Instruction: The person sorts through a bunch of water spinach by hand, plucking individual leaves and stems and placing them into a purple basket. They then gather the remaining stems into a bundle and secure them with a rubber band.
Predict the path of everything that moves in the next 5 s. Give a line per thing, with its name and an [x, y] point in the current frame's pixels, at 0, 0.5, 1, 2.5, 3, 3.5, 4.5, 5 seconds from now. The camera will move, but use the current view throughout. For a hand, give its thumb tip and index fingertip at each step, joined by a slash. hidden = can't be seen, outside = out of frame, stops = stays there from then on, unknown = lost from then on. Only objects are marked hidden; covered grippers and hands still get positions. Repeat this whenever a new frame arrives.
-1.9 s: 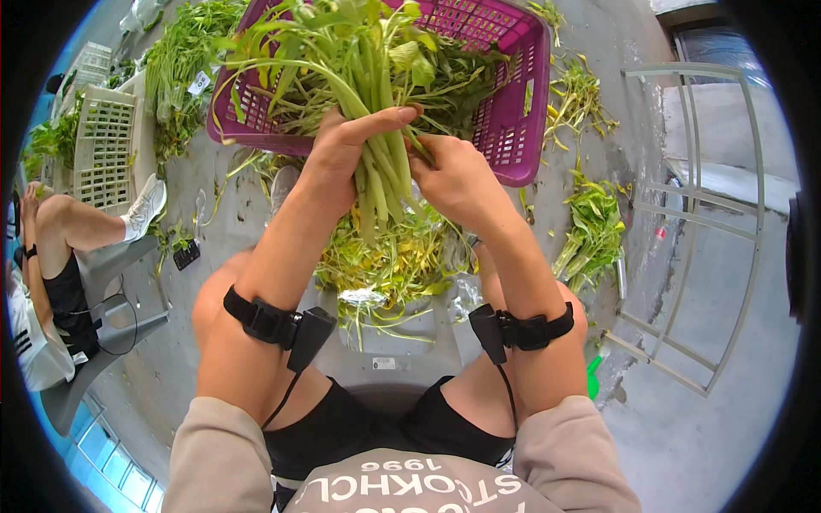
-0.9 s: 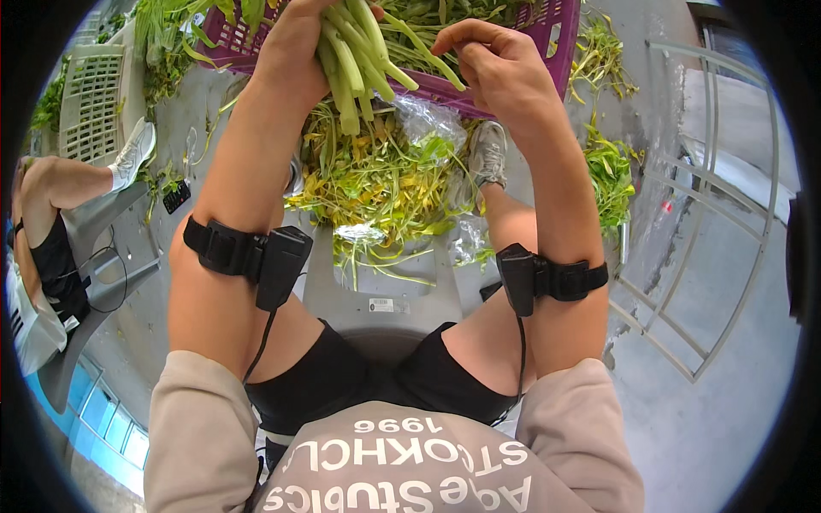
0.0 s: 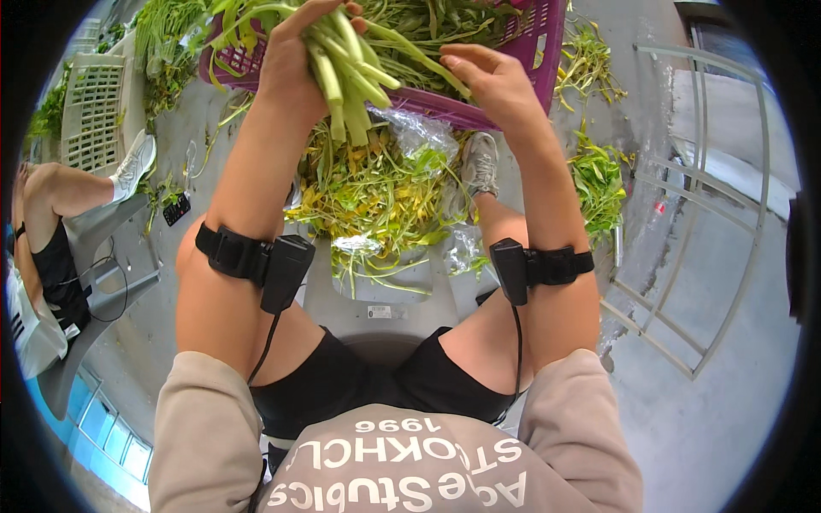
bunch of water spinach: [321, 32] [269, 25] [277, 15] [337, 30] [349, 37] [328, 32] [400, 14] [368, 13]
single water spinach stem: [413, 51] [376, 36] [391, 24] [389, 25] [397, 32] [377, 22] hidden hidden
left hand: outside outside outside [377, 14]/[392, 15] [384, 18]/[399, 22] outside/[373, 7] [438, 78]/[426, 45] [407, 36]/[401, 26]
right hand: [447, 60]/[442, 47] [430, 98]/[445, 97] [431, 79]/[443, 89] [421, 59]/[403, 66] [430, 58]/[413, 71] [450, 95]/[438, 80] [446, 47]/[432, 43] [421, 62]/[413, 43]

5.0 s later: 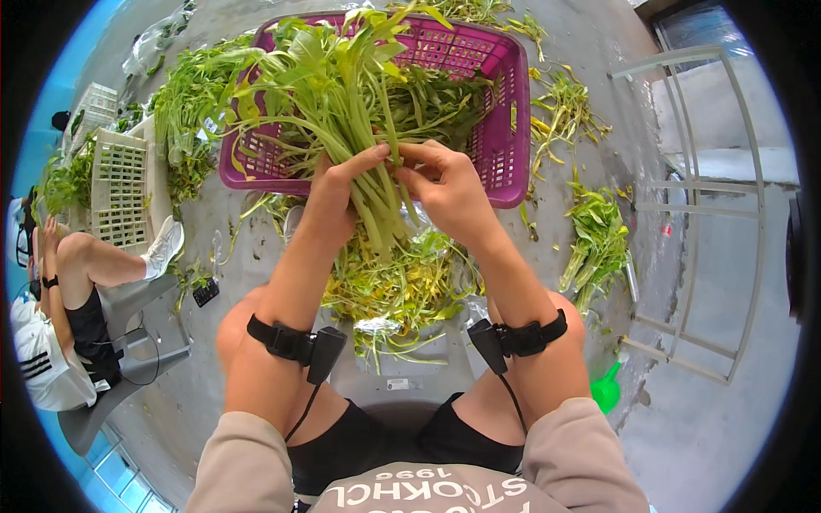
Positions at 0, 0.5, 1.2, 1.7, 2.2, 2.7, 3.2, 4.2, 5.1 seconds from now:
bunch of water spinach: [349, 128] [336, 123] [367, 118] [350, 95] [435, 83] [480, 83] [492, 78] outside [446, 75]
left hand: [383, 147]/[378, 135] [381, 155]/[373, 141] [398, 172]/[390, 153] [398, 174]/[383, 149] [406, 175]/[397, 156] [424, 205]/[420, 145] [427, 182]/[415, 145] [320, 156]/[327, 148] [373, 128]/[375, 125]
right hand: [399, 166]/[391, 148] [420, 147]/[417, 127] [716, 352]/[716, 283] [416, 154]/[457, 116] [364, 173]/[376, 137] [405, 153]/[412, 133] [444, 148]/[448, 136] [516, 62]/[471, 72] [430, 156]/[413, 138]

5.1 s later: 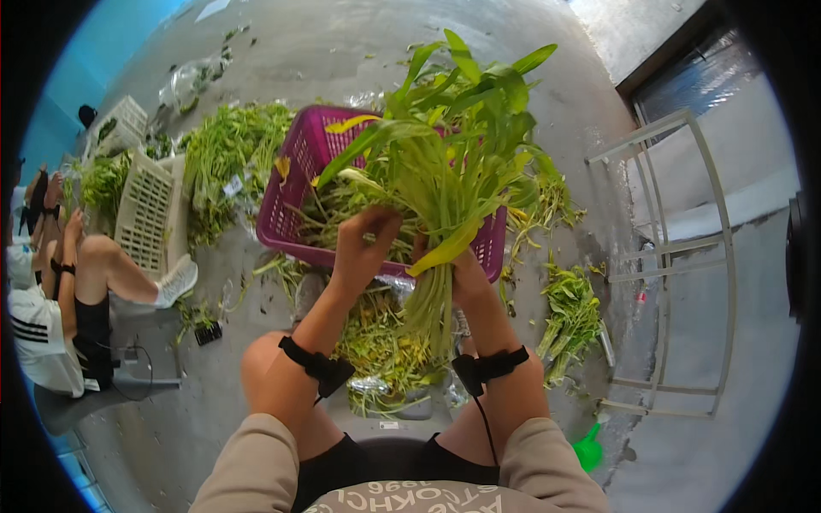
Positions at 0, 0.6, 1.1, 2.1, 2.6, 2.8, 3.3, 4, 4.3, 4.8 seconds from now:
bunch of water spinach: [449, 186] [433, 202] [441, 205] [467, 208] [508, 197] [484, 201] [430, 199] [430, 204] [423, 210] [422, 214]
yellowed spinach leaf: hidden hidden [347, 215] [434, 194] [423, 233] hidden hidden hidden hidden hidden
left hand: [394, 221]/[395, 218] [408, 237]/[404, 236] [411, 242]/[413, 233] [394, 238]/[393, 236] [378, 254]/[370, 262] [385, 249]/[377, 250] [391, 236]/[394, 217] [393, 243]/[394, 224] stops
right hand: [433, 246]/[421, 231] [421, 270]/[417, 249] [436, 260]/[425, 242] [449, 259]/[436, 243] [494, 233]/[483, 223] [472, 248]/[460, 230] [422, 275]/[419, 258] [423, 269]/[425, 258] [419, 272]/[420, 262] [419, 274]/[421, 264]

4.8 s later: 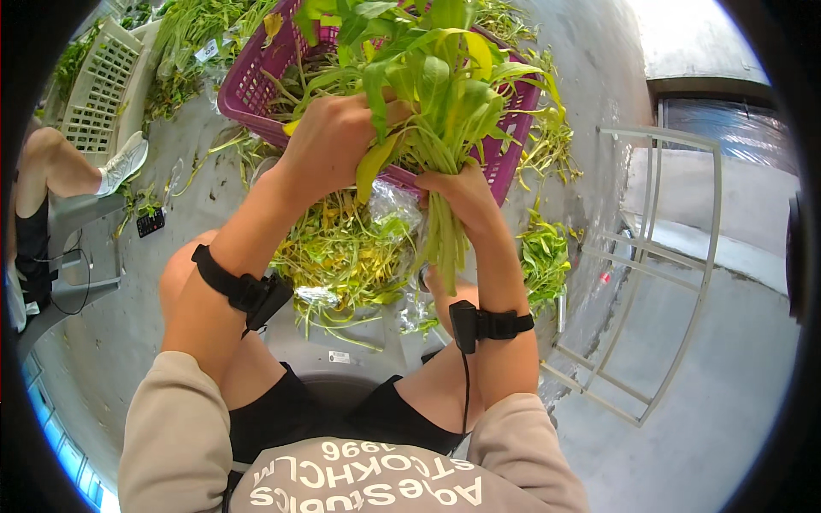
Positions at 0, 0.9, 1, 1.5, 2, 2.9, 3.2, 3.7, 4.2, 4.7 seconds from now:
bunch of water spinach: [439, 109] [425, 109] [425, 110] [429, 110] [439, 108] [439, 112] [437, 114] [439, 113] [440, 113] [419, 129]
left hand: [401, 138]/[408, 113] [397, 145]/[412, 129] [395, 144]/[410, 128] [396, 145]/[410, 127] [354, 66]/[354, 55] [393, 134]/[391, 121] [391, 132]/[390, 118] [390, 134]/[390, 121] [379, 102]/[380, 93] [403, 129]/[405, 115]
right hand: [416, 179]/[420, 168] [411, 184]/[419, 174] [412, 183]/[418, 174] [412, 181]/[418, 171] [421, 177]/[426, 174] [425, 175]/[427, 169] [425, 175]/[428, 171] [424, 175]/[429, 174] [426, 175]/[428, 170] [421, 186]/[438, 171]

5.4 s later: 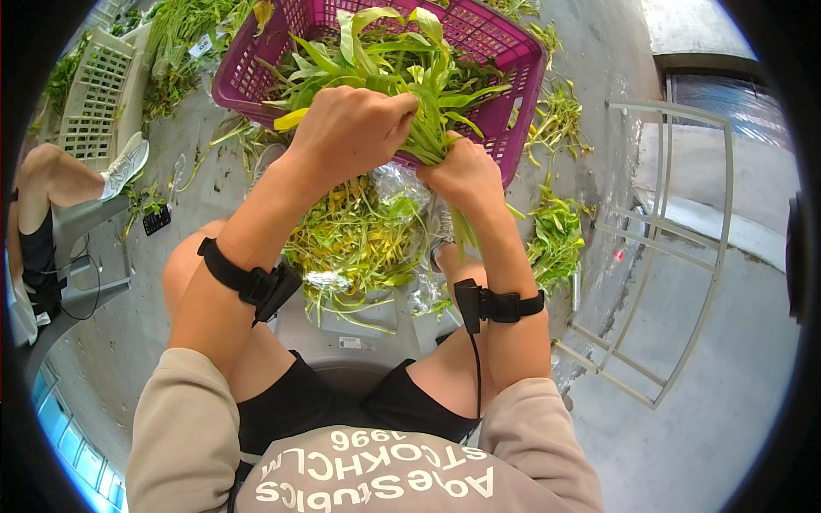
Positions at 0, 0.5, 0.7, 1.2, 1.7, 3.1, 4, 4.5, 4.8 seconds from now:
bunch of water spinach: [421, 103] [411, 102] [406, 103] [411, 109] [421, 109] [408, 114] stops
left hand: [405, 120]/[402, 112] [351, 35]/[346, 48] [307, 15]/[308, 40] [358, 98]/[364, 74] [370, 101]/[367, 86] [359, 121]/[380, 91] [365, 125]/[369, 101] [368, 128]/[368, 105] [361, 117]/[372, 108]

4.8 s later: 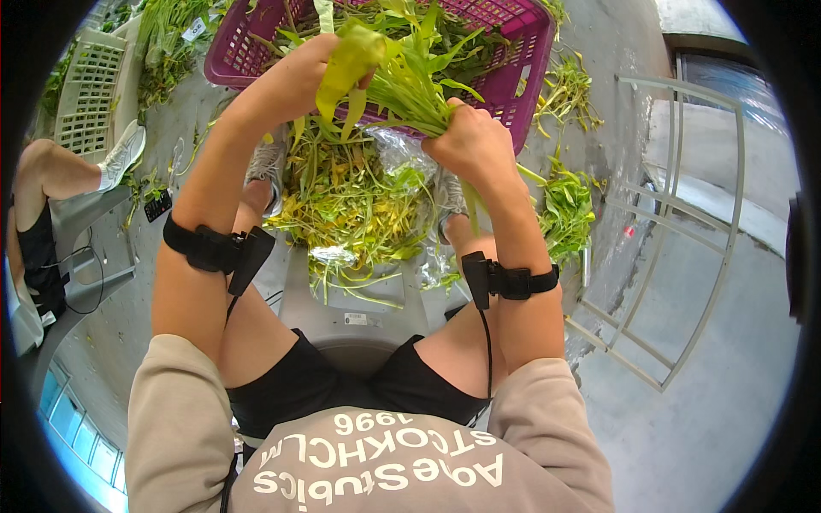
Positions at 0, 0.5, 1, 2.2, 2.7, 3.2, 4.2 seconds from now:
bunch of water spinach: [408, 85] [409, 85] [410, 83] [531, 55] [405, 28] [392, 33] [412, 57]
left hand: [360, 83]/[373, 73] [372, 83]/[369, 80] [372, 85]/[365, 80] [425, 102]/[429, 84] [437, 88]/[431, 64] [394, 48]/[403, 35] [415, 85]/[412, 66]
right hand: [433, 141]/[451, 122] [441, 136]/[458, 122] [439, 132]/[457, 119] [501, 124]/[477, 96] [387, 107]/[409, 67] [416, 72]/[398, 58] [371, 123]/[376, 80]

